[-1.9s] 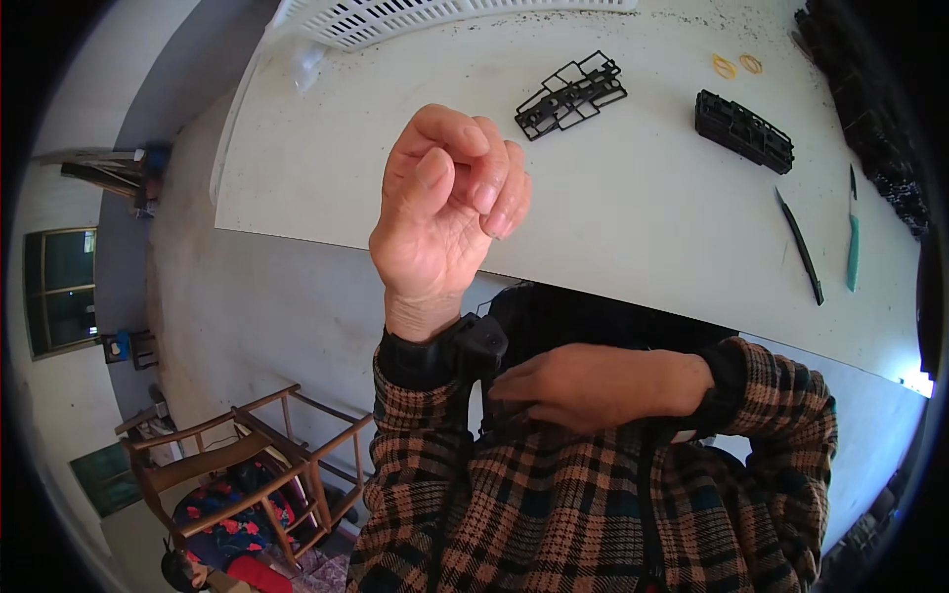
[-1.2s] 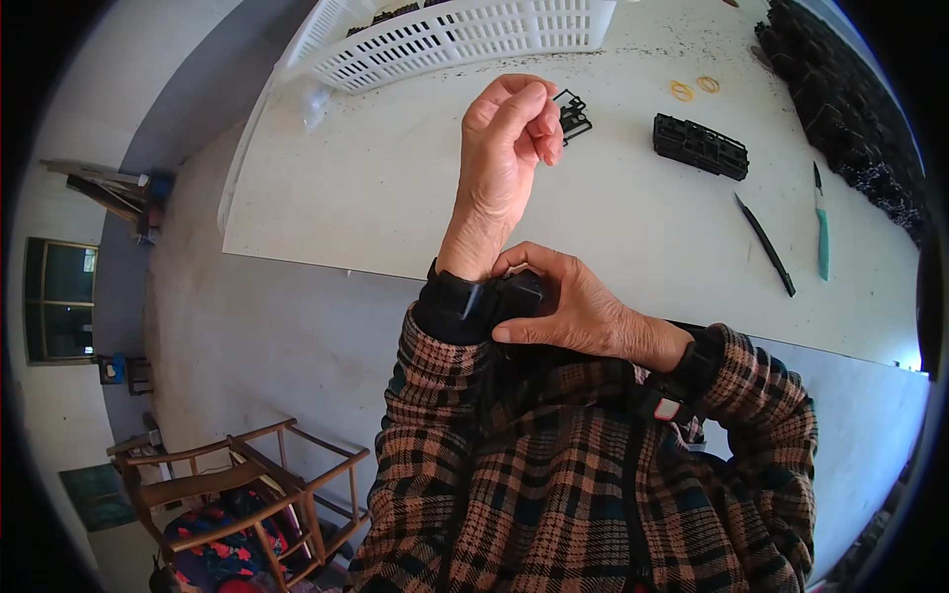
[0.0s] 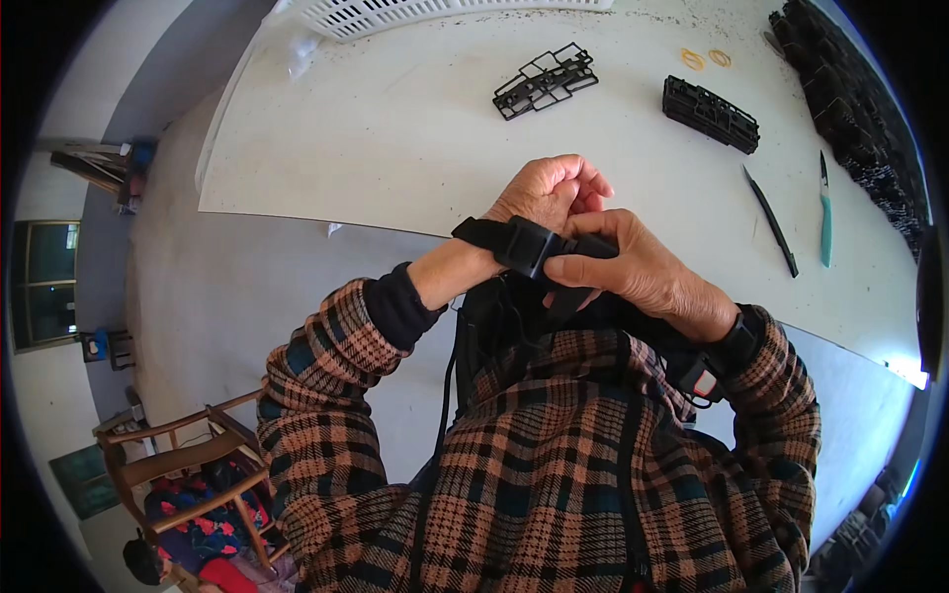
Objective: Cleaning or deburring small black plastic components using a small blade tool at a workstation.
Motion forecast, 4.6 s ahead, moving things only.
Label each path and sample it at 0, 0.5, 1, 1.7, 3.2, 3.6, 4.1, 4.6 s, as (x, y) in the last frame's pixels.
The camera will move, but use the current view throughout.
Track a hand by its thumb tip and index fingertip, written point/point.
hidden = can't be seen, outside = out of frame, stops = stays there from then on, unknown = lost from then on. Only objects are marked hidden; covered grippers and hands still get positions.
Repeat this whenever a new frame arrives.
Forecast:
black strap-on wrist camera: (564, 259) (597, 260) (680, 221) (676, 211) (664, 235) (595, 241) (548, 231) (539, 224)
left hand: (583, 183)/(600, 194) (593, 260)/(612, 209) (485, 290)/(498, 274) (237, 373)/(257, 332) (580, 271)/(594, 264) (579, 227)/(588, 159) (521, 203)/(514, 146) (532, 190)/(499, 106)
right hand: (548, 267)/(544, 259) (588, 268)/(576, 261) (674, 239)/(655, 221) (677, 232)/(661, 212) (666, 257)/(651, 248) (599, 278)/(592, 263) (561, 265)/(561, 257) (548, 261)/(551, 250)

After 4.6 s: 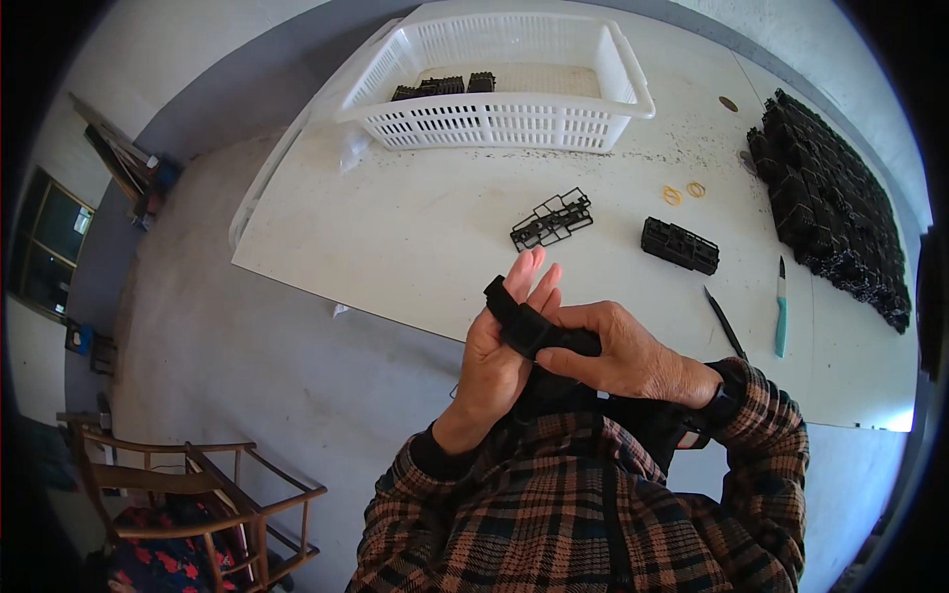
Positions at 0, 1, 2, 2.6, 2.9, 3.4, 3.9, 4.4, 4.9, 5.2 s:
black strap-on wrist camera: (540, 334) (554, 302) (533, 326) (591, 307) (595, 306) (581, 317) (528, 341) (485, 352) (508, 347) (520, 349)
left hand: (537, 310)/(521, 246) (562, 273)/(546, 207) (577, 277)/(531, 178) (636, 249)/(574, 142) (643, 252)/(587, 143) (631, 225)/(587, 156) (624, 209)/(596, 156) (592, 182)/(580, 136) (540, 158)/(549, 143) (555, 154)/(569, 142)
right hand: (544, 360)/(546, 352) (558, 326)/(551, 317) (549, 345)/(552, 347) (584, 325)/(576, 329) (590, 324)/(584, 330) (577, 335)/(565, 335) (539, 372)/(553, 358) (499, 384)/(514, 359) (566, 351)/(529, 267) (557, 350)/(516, 261)

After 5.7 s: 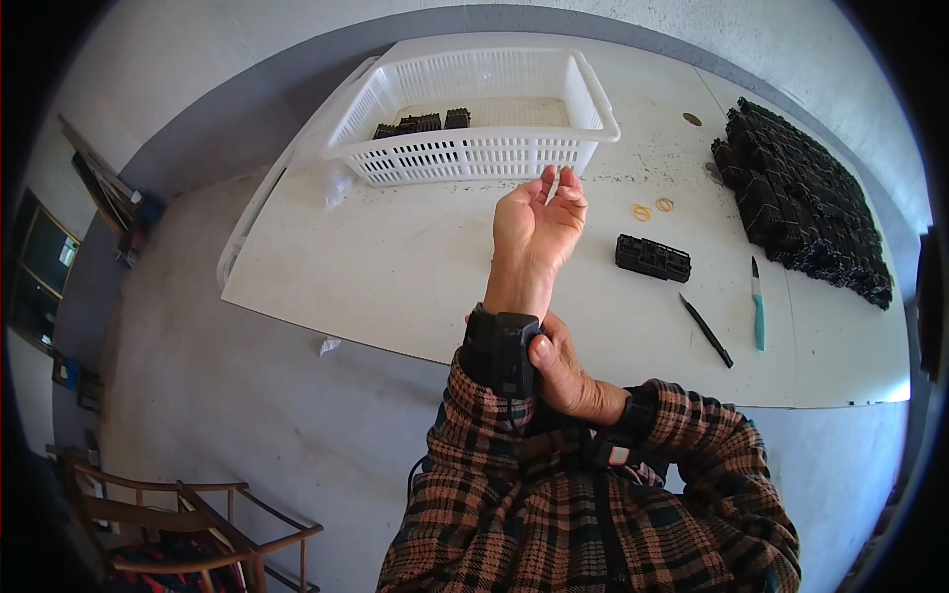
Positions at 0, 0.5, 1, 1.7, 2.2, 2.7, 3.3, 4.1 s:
black strap-on wrist camera: (512, 354) (508, 356) (530, 353) (528, 357) (530, 359) (522, 379) (567, 377) (527, 381)
left hand: (540, 181)/(548, 171) (521, 176)/(530, 165) (546, 186)/(555, 175) (555, 196)/(560, 185) (565, 195)/(571, 184) (566, 186)/(573, 171) (609, 177)/(614, 163) (574, 165)/(584, 151)
right hand: (533, 350)/(495, 306) (542, 366)/(517, 282) (547, 386)/(553, 300) (530, 404)/(542, 315) (534, 403)/(537, 323) (564, 402)/(596, 289) (575, 376)/(538, 295) (528, 361)/(482, 331)

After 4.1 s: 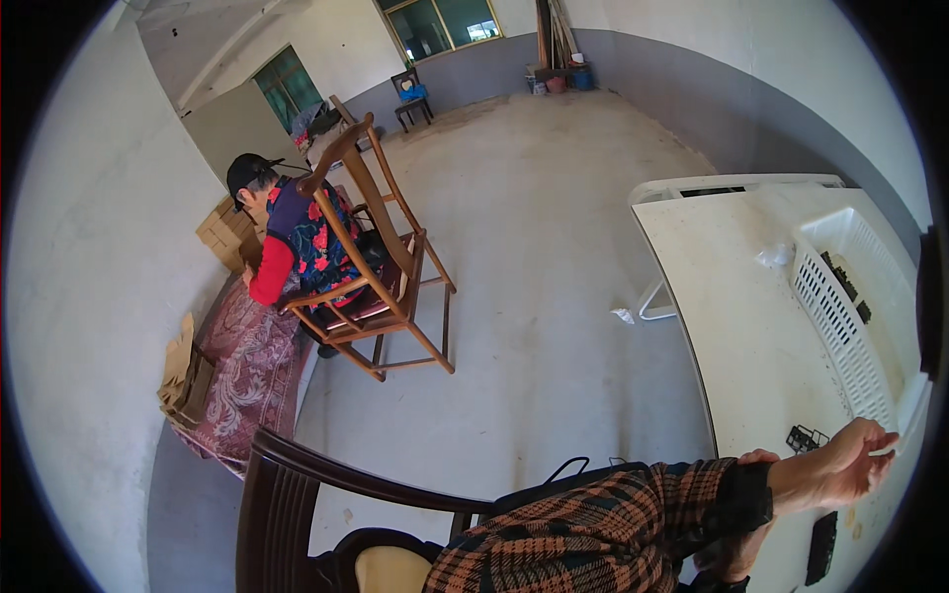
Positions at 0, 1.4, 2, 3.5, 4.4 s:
black strap-on wrist camera: (740, 507) (740, 498) (740, 495) (735, 511) (749, 481)
left hand: (885, 438)/(894, 437) (875, 429)/(883, 429) (871, 429)/(879, 428) (873, 441)/(881, 443) (858, 411)/(865, 410)
right hand: (765, 499)/(761, 452) (757, 490)/(752, 453) (735, 488)/(746, 463) (775, 506)/(761, 452) (798, 485)/(783, 435)

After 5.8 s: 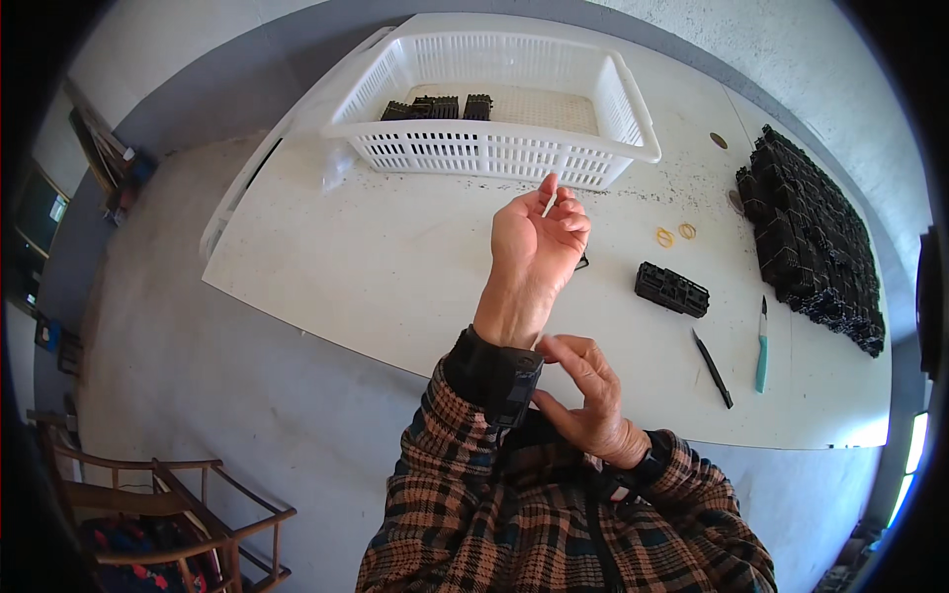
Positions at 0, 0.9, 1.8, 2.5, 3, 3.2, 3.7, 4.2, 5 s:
flat black plastic frame: (581, 262) (581, 262) (581, 262) (581, 262) (581, 262) (581, 262) (550, 260) (551, 266) (608, 318)
black strap-on wrist camera: (510, 385) (550, 384) (592, 403) (579, 399) (476, 422) (437, 403) (439, 388) (445, 392) (490, 449)
left hand: (545, 193)/(553, 179) (601, 210)/(611, 195) (645, 240)/(657, 223) (639, 245)/(645, 232) (534, 245)/(540, 231) (507, 253)/(503, 238) (508, 289)/(502, 255) (510, 282)/(500, 272) (552, 317)/(541, 331)
right hand: (530, 403)/(541, 342) (547, 405)/(571, 373) (642, 353)/(566, 309) (616, 354)/(560, 345) (644, 382)/(613, 356) (657, 385)/(636, 365) (658, 395)/(639, 378) (658, 396)/(638, 380) (652, 391)/(633, 376)

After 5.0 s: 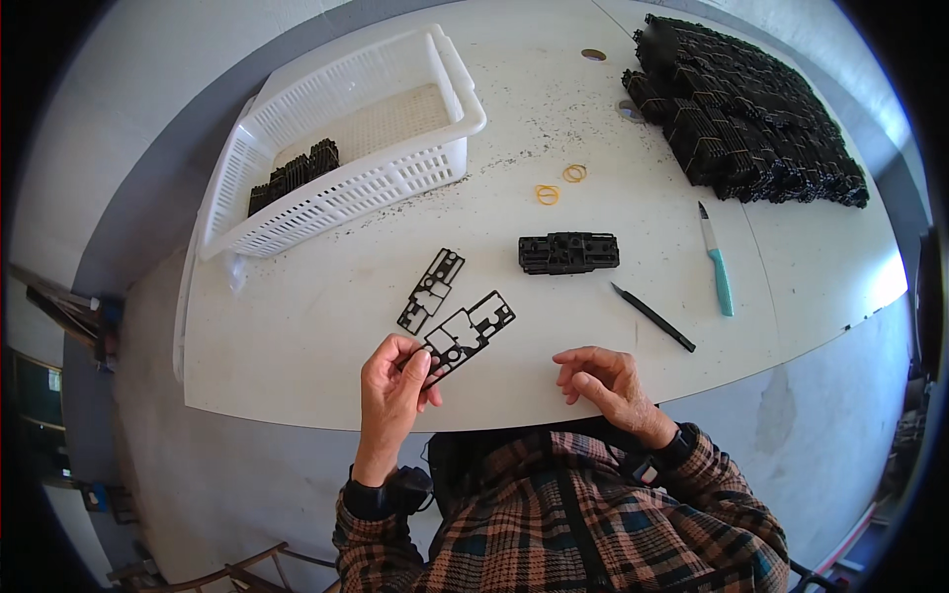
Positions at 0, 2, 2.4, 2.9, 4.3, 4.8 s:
flat black plastic frame: (463, 337) (536, 360) (525, 340) (542, 334) (556, 336) (559, 335)
black blade tool: (654, 317) (654, 317) (654, 317) (648, 316) (581, 326) (577, 324)
black strap-on wrist camera: (409, 488) (465, 488) (459, 475) (469, 475) hidden hidden
left hand: (425, 347)/(425, 362) (523, 372)/(521, 353) (510, 349)/(507, 347) (527, 346)/(519, 345) (541, 358)/(531, 362) (541, 358)/(532, 361)
right hand: (573, 376)/(553, 363) (578, 352)/(561, 367) (659, 331)/(659, 308) (656, 329)/(663, 319) (621, 370)/(592, 325) (615, 367)/(590, 320)

